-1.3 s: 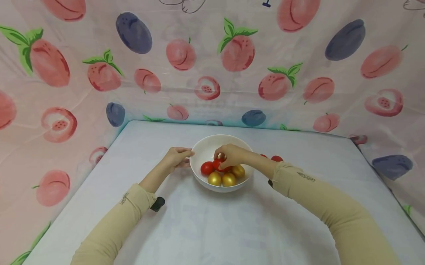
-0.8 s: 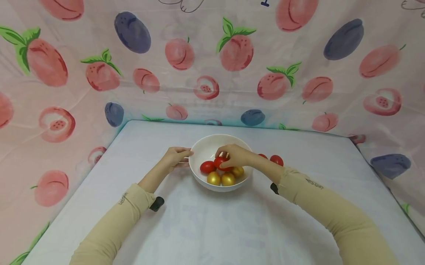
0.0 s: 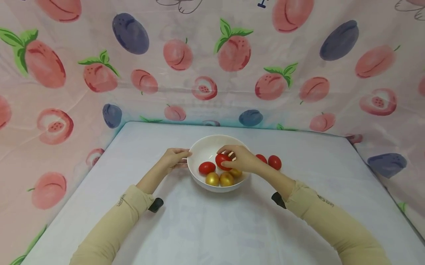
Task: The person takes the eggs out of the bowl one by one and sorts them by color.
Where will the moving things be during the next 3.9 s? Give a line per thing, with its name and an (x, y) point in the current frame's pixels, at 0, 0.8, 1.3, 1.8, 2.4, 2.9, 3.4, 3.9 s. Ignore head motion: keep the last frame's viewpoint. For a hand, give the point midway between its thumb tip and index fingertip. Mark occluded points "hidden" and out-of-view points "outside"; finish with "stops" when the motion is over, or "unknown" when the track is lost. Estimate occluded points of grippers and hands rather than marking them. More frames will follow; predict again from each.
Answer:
red egg: (224, 162) (233, 164) (246, 166) (262, 167) (278, 164) (288, 163) stops
right hand: (220, 160) (231, 160) (243, 163) (259, 163) (276, 159) (286, 157) stops

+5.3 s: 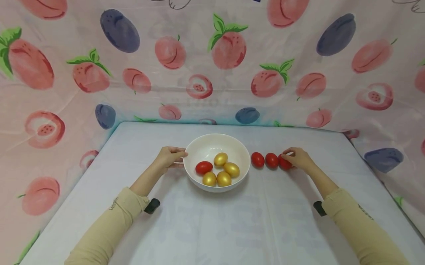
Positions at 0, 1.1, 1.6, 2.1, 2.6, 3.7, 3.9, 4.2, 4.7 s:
right hand: (283, 155) (287, 151) (287, 142) (277, 136) (264, 136) (231, 149) (225, 152) (219, 154) (209, 158)

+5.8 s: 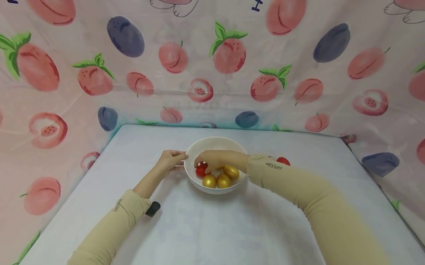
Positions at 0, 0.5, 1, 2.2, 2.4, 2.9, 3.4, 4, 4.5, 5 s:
red egg: (203, 170) (202, 170) (203, 167) (211, 154) (216, 154) (227, 156) (238, 160) (255, 163) (267, 166) (284, 164)
right hand: (201, 172) (200, 172) (200, 169) (209, 154) (214, 154) (226, 155) (237, 158) (253, 162) (265, 164) (283, 161)

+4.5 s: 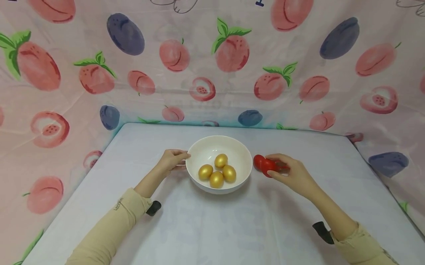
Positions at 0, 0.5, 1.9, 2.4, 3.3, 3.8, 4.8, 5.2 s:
red egg: (270, 168) (288, 166) (304, 164) stops
right hand: (267, 165) (287, 162) (301, 158) (299, 160) (298, 157) (300, 152) (283, 142) (269, 144)

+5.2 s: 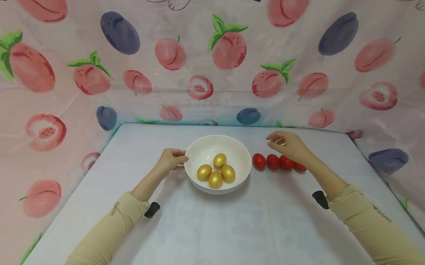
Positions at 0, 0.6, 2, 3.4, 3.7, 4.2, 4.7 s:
golden egg: (220, 160) (220, 160) (220, 160) (217, 157) (217, 155) (217, 153) (221, 151)
right hand: (268, 142) (242, 145) (215, 156) (216, 160) (215, 158) (215, 155) (218, 151)

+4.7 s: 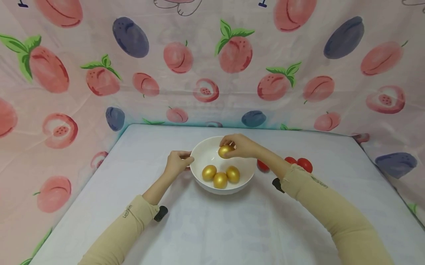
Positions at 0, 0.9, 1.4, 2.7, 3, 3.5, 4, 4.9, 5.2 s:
golden egg: (226, 152) (239, 157) (251, 166) (269, 185) (268, 184) (268, 187) (267, 182) stops
right hand: (223, 152) (236, 157) (248, 164) (264, 177) (263, 177) (265, 183) (266, 181) (268, 174) (267, 170)

